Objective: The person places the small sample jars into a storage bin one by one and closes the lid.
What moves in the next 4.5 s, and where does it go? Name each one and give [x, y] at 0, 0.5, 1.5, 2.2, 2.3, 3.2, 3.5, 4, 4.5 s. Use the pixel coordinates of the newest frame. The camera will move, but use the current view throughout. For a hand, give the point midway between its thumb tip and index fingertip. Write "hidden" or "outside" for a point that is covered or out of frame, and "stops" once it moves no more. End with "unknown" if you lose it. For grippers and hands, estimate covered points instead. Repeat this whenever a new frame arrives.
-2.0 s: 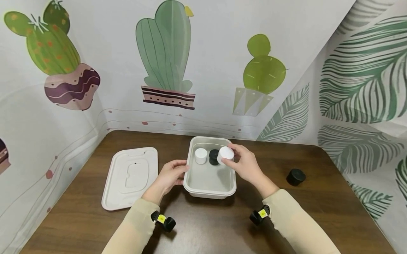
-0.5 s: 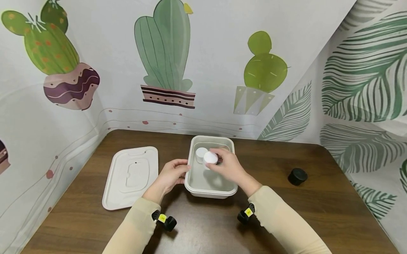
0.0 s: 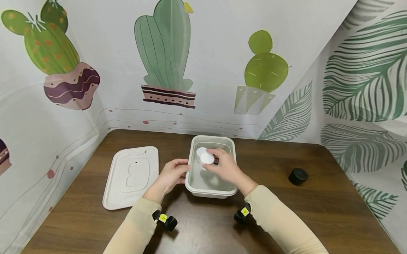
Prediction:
small white jar: [207, 159] [205, 159] [203, 165] [202, 168] stops
right hand: [206, 158] [203, 160] [201, 164] [200, 167] [200, 167] [200, 164] [200, 162] [205, 160] [213, 158]

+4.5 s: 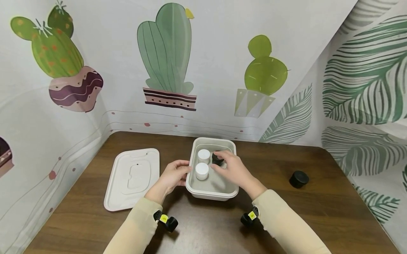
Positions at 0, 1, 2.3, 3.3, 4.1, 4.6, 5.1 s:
right hand: [213, 159] [230, 158] [251, 163] [269, 166] [286, 166] [294, 166] [300, 166]

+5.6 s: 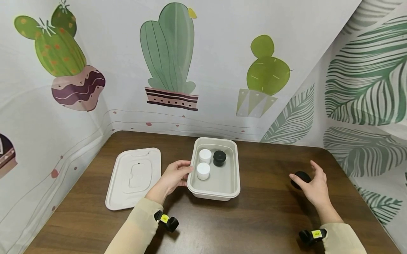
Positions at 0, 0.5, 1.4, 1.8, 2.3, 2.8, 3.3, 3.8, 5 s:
small black jar: [300, 179] [300, 179] [301, 180] [301, 180] [301, 178] [298, 176] [292, 174] [288, 174] [279, 168]
right hand: [304, 168] [304, 170] [302, 174] [301, 176] [301, 174] [298, 172] [292, 170] [288, 169] [278, 164]

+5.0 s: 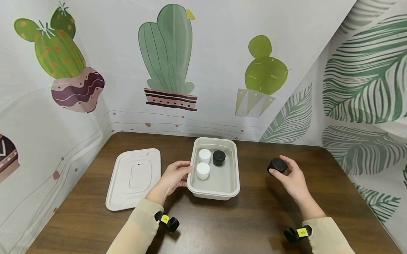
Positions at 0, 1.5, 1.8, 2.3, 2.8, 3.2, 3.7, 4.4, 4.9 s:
small black jar: [277, 167] [259, 161] [254, 160] [247, 159] [239, 157] [232, 156] [227, 156] [223, 159] [222, 162]
right hand: [277, 164] [258, 158] [253, 158] [246, 157] [238, 156] [230, 156] [225, 157] [221, 159] [219, 162]

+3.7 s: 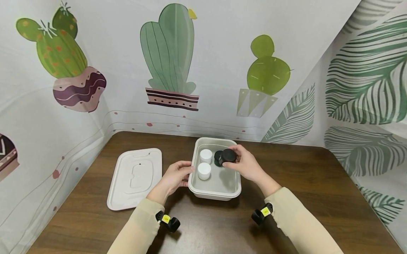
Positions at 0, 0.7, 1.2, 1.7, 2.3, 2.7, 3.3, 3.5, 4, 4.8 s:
small black jar: [228, 157] [225, 160] [224, 163] [223, 164] [221, 167] [220, 169] [221, 170] stops
left hand: [195, 167] [195, 167] [195, 167] [195, 167] [195, 167] [196, 167] [197, 167] [197, 166] [189, 165] [170, 162]
right hand: [226, 157] [222, 159] [221, 163] [220, 165] [219, 168] [220, 170] [222, 173] [221, 171] [215, 164] [199, 160]

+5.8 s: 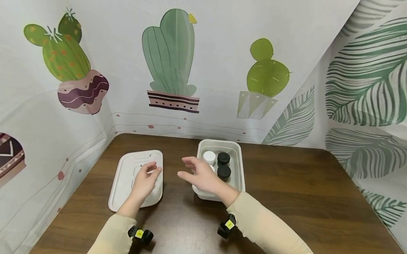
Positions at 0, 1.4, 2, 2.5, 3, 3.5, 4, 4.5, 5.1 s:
white storage bin lid: [136, 179] [136, 179] [137, 180] [138, 180] [139, 181] [139, 178] [139, 174] [140, 168] [142, 161]
left hand: [158, 165] [131, 167] [121, 170] [116, 174] [113, 180] [116, 181] [117, 174] [117, 166] [119, 160]
right hand: [181, 166] [157, 183] [157, 188] [157, 190] [160, 189] [162, 184] [164, 182] [164, 180] [154, 181]

